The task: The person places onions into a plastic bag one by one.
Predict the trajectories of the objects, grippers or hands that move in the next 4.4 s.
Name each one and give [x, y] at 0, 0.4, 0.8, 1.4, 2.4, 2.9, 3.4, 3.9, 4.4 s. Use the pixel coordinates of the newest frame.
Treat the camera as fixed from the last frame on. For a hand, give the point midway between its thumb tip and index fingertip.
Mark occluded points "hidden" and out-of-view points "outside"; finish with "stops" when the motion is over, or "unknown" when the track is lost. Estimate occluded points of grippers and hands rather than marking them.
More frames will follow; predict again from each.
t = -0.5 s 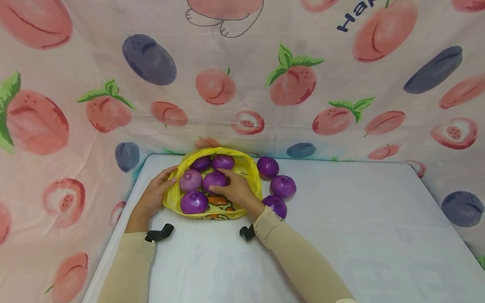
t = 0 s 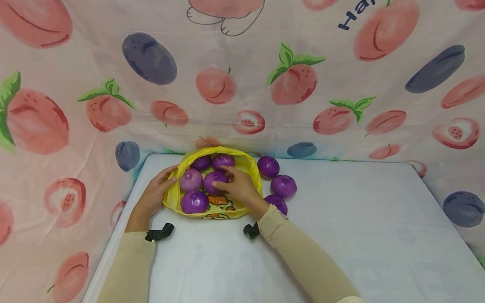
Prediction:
right hand: [218, 174] [224, 166] [235, 159] [255, 159] [284, 170] [284, 176] [284, 180] stops

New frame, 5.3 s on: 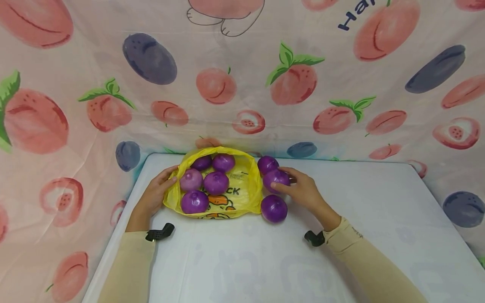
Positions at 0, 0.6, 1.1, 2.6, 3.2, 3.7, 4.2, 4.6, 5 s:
purple onion: [277, 181] [266, 179] [256, 178] [233, 168] [231, 169] [231, 171] stops
right hand: [275, 177] [265, 174] [256, 173] [232, 163] [231, 163] [230, 164] stops

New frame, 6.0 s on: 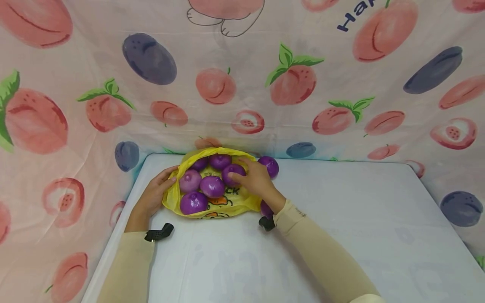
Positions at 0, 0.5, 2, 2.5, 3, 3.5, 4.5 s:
right hand: [235, 166] [241, 165] [271, 191] [273, 200] stops

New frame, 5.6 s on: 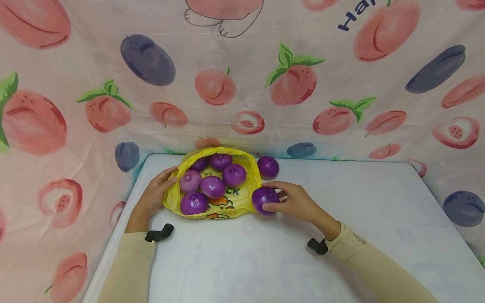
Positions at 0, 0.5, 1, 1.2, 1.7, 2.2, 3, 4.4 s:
purple onion: [265, 200] [253, 194] [241, 193] [236, 193] [224, 194] [220, 194] [218, 193] [217, 197]
right hand: [264, 197] [251, 192] [239, 189] [233, 188] [222, 189] [217, 188] [214, 187] [213, 192]

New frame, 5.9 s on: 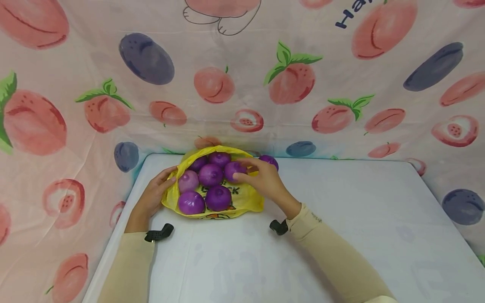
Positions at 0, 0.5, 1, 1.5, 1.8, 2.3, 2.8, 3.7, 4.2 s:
purple onion: [270, 162] [270, 162] [270, 162] [270, 162] [266, 166] [267, 166] [267, 166] [248, 176] [239, 189]
right hand: [238, 169] [253, 160] [264, 157] [267, 157] [268, 158] [268, 161] [268, 162] [247, 173] [238, 187]

